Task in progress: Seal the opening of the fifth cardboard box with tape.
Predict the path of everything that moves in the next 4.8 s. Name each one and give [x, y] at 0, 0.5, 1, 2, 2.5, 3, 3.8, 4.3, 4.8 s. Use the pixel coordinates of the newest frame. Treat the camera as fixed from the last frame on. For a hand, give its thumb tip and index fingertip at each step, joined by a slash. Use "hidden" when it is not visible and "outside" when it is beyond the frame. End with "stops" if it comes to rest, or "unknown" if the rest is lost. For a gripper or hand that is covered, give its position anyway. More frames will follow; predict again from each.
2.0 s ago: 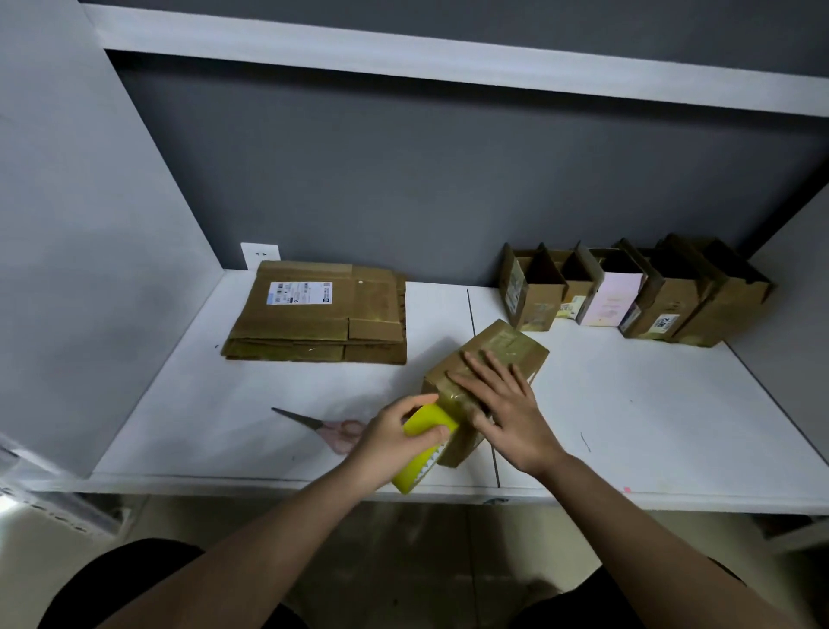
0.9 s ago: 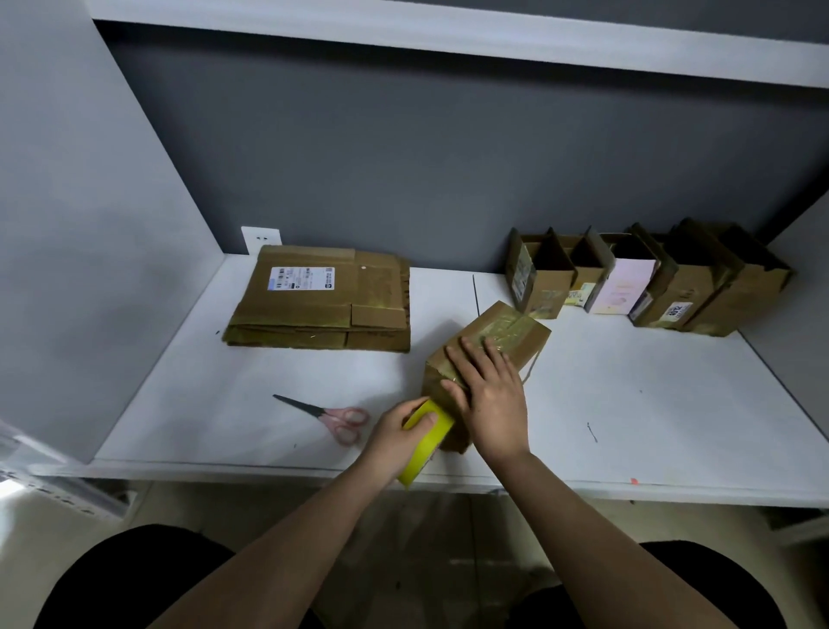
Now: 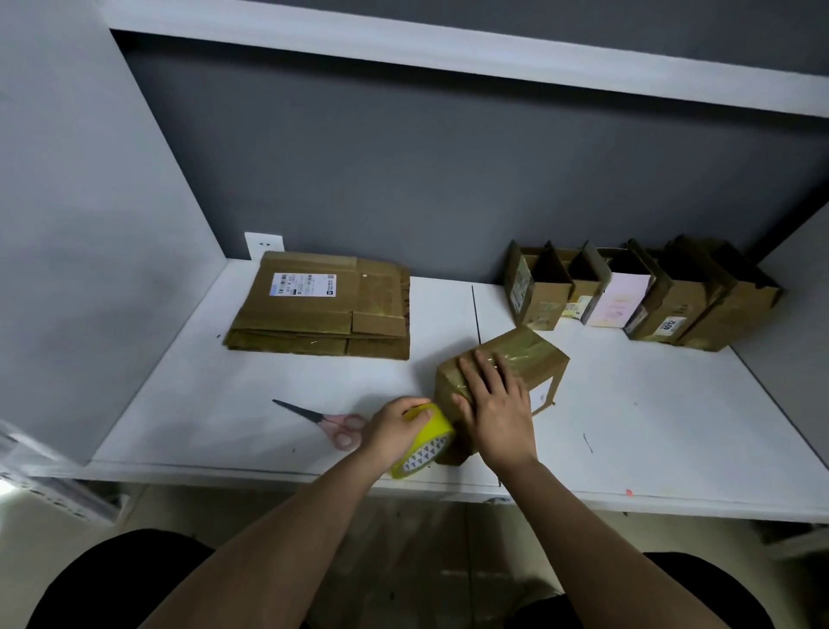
yellow tape roll: [422, 441] [415, 435] [415, 435] [418, 444] [416, 446] [413, 459] [410, 461] [391, 476] [296, 463]
pink-handled scissors: [325, 420] [325, 420] [306, 420] [491, 455] [529, 465] [502, 452] [494, 451] [482, 472] [398, 451]
left hand: [436, 404]/[434, 403] [381, 379]/[380, 382] [292, 396]/[285, 381] [440, 405]/[432, 407] [432, 390]/[437, 394] [435, 401]/[437, 405] [436, 403]/[436, 407] [424, 416]/[422, 419] [332, 396]/[336, 396]
right hand: [457, 390]/[465, 369] [466, 367]/[470, 350] [333, 406]/[344, 396] [483, 484]/[489, 465] [513, 489]/[516, 478] [484, 460]/[490, 465] [484, 462]/[490, 461] [472, 473]/[479, 473] [416, 457]/[414, 451]

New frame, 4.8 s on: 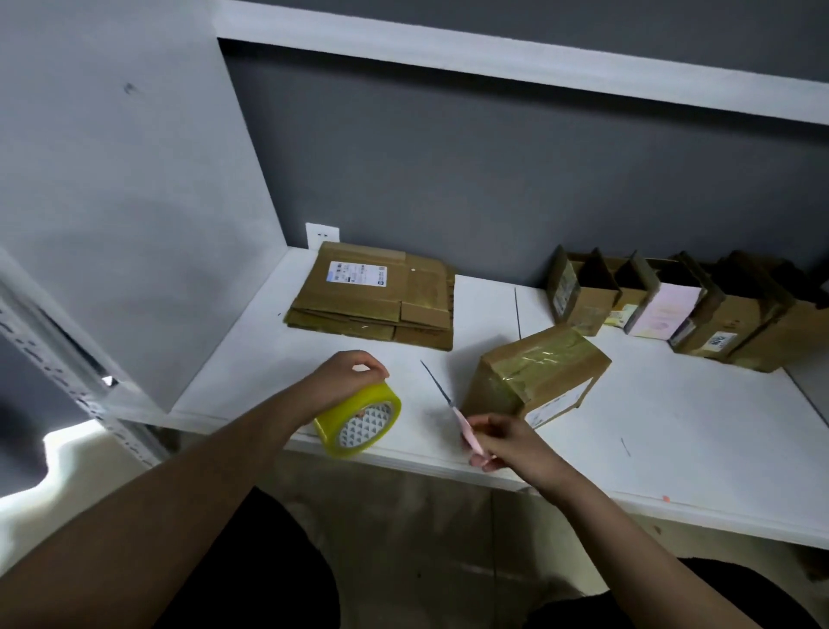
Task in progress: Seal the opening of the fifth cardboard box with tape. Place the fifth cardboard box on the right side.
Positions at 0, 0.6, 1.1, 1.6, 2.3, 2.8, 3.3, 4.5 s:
yellow tape roll: [359, 419] [328, 396] [344, 387] [345, 388] [341, 376] [340, 372] [334, 373] [292, 382]
pink-handled scissors: [456, 411] [379, 394] stops
left hand: [387, 369]/[390, 370] [334, 345]/[338, 343] [355, 353]/[358, 344] [350, 356]/[343, 338] [344, 350]/[338, 333] [344, 350]/[336, 333] [329, 356]/[323, 334] [495, 439]/[451, 363]
right hand: [461, 431]/[458, 428] [379, 400]/[396, 400] [359, 348]/[361, 331] [360, 351]/[357, 341] [357, 353]/[348, 348] [352, 345]/[347, 348] [352, 340]/[340, 332] [508, 354]/[498, 347]

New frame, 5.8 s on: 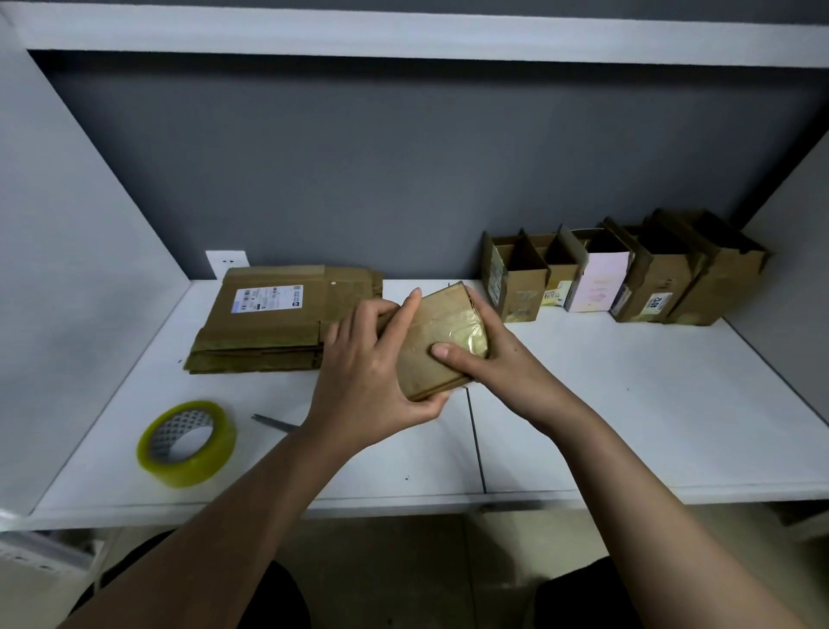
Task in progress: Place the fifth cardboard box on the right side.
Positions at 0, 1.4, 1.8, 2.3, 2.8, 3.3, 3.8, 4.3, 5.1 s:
small brown cardboard box: [427, 342] [433, 345] [445, 359] [437, 352] [428, 348] [418, 331] [421, 306] [435, 395] [446, 412]
left hand: [443, 385]/[409, 293] [450, 383]/[408, 290] [454, 408]/[413, 300] [415, 335]/[361, 297] [397, 326]/[353, 286] [333, 305]/[366, 309] [355, 351]/[358, 313] [392, 416]/[379, 373] [409, 418]/[389, 346]
right hand: [429, 349]/[454, 289] [470, 307]/[458, 281] [498, 288]/[473, 298] [515, 306]/[519, 309] [442, 324]/[498, 297] [485, 322]/[508, 273] [490, 340]/[501, 300] [474, 406]/[499, 373] [490, 433]/[495, 401]

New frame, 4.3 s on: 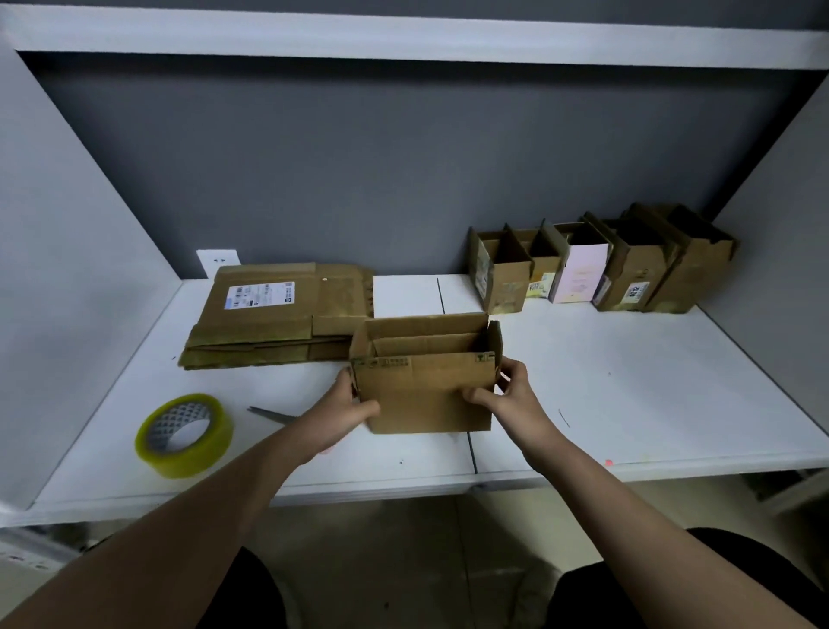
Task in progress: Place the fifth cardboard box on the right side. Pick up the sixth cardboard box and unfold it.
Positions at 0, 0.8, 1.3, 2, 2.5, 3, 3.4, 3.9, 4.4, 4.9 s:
small brown cardboard box: [426, 376] [435, 392] [439, 393] [437, 395] [440, 389] [455, 302] [462, 278] [461, 272] [460, 261] [460, 256]
left hand: [386, 399]/[372, 360] [402, 400]/[381, 333] [398, 388]/[390, 345] [417, 373]/[402, 360] [445, 399]/[440, 362] [446, 298]/[448, 271] [454, 273]/[452, 244] [453, 269]/[454, 237] [379, 219]/[373, 211] [211, 265]/[199, 257]
right hand: [463, 387]/[487, 356] [479, 411]/[483, 381] [473, 412]/[480, 386] [472, 391]/[487, 358] [479, 404]/[468, 370] [483, 285]/[482, 264] [491, 283]/[487, 240] [486, 285]/[486, 241] [452, 216]/[453, 206] [329, 262]/[335, 252]

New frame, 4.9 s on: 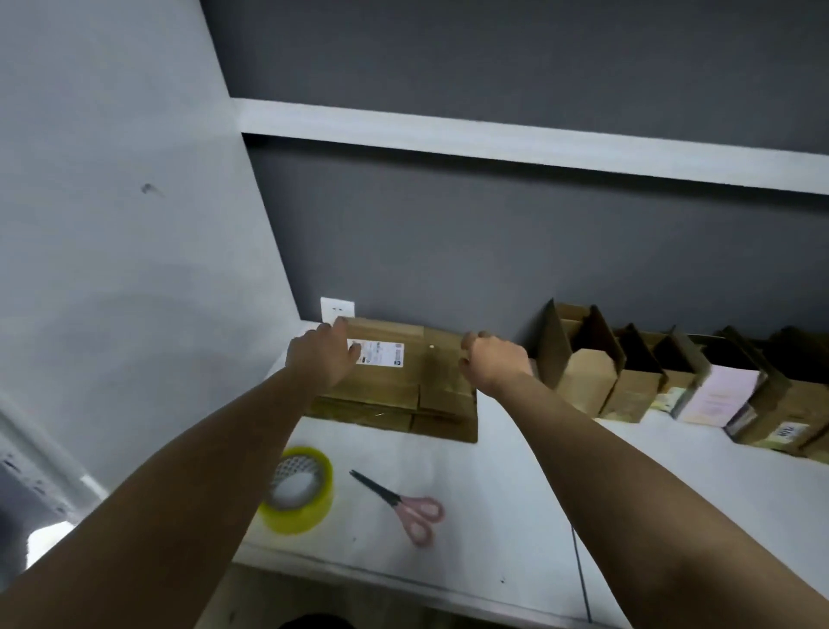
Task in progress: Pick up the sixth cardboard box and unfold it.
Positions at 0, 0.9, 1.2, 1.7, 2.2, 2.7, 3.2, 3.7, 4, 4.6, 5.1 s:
large brown cardboard box with white label: [395, 370] [404, 359] [447, 390] [540, 453] [584, 487] [583, 525] [590, 524] [588, 525] [595, 530] [598, 534] [595, 538]
left hand: [357, 335]/[345, 323] [338, 355]/[322, 349] [366, 400]/[372, 383] [446, 448]/[450, 436] [545, 438]/[493, 419] [515, 459]/[483, 428] [516, 468]/[497, 431] [502, 468]/[498, 439] [513, 469]/[508, 441] [572, 488]/[552, 472] [553, 485]/[559, 480]
right hand: [464, 350]/[467, 338] [483, 370]/[493, 364] [563, 413]/[559, 392] [686, 528]/[673, 464] [718, 487]/[720, 471] [672, 502]/[687, 444] [684, 450]/[653, 445] [671, 487]/[660, 440] [654, 536]/[646, 438] [656, 541]/[639, 433] [723, 540]/[687, 530]

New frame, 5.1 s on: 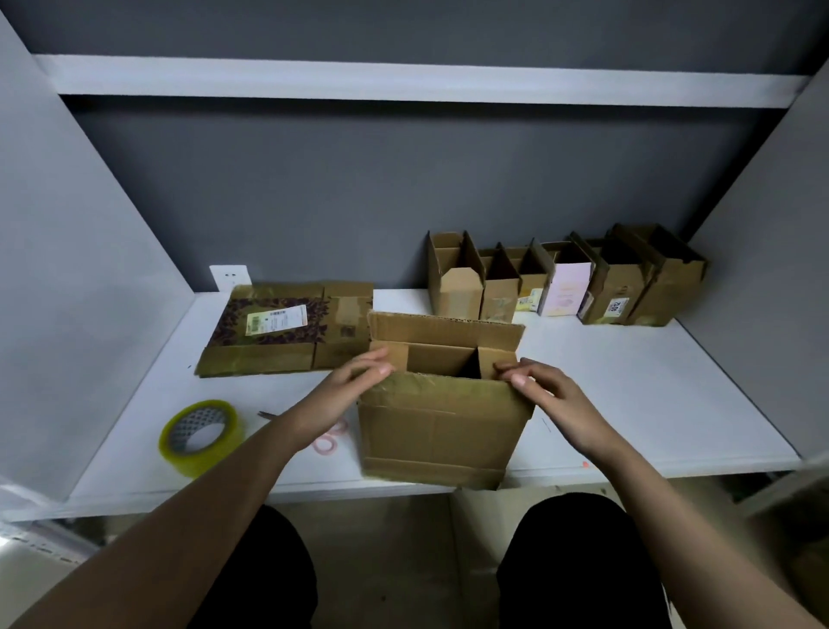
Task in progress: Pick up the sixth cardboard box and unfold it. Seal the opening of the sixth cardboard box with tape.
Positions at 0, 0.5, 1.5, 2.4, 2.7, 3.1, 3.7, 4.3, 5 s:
yellow tape roll: [199, 437] [199, 437] [199, 437] [199, 437] [199, 437] [199, 437] [189, 432] [232, 360] [379, 315]
left hand: [391, 365]/[404, 364] [386, 370]/[351, 313] [392, 365]/[400, 362] [392, 366]/[400, 359] [396, 367]/[399, 358] [274, 354]/[282, 344] [206, 454]/[224, 416] [225, 378]/[222, 333] [396, 352]/[376, 275]
right hand: [509, 373]/[495, 376] [490, 357]/[532, 309] [500, 365]/[493, 366] [494, 356]/[488, 355] [487, 356]/[487, 351] [351, 335]/[355, 326] [254, 405]/[256, 409] [264, 342]/[262, 319] [429, 268]/[430, 279]

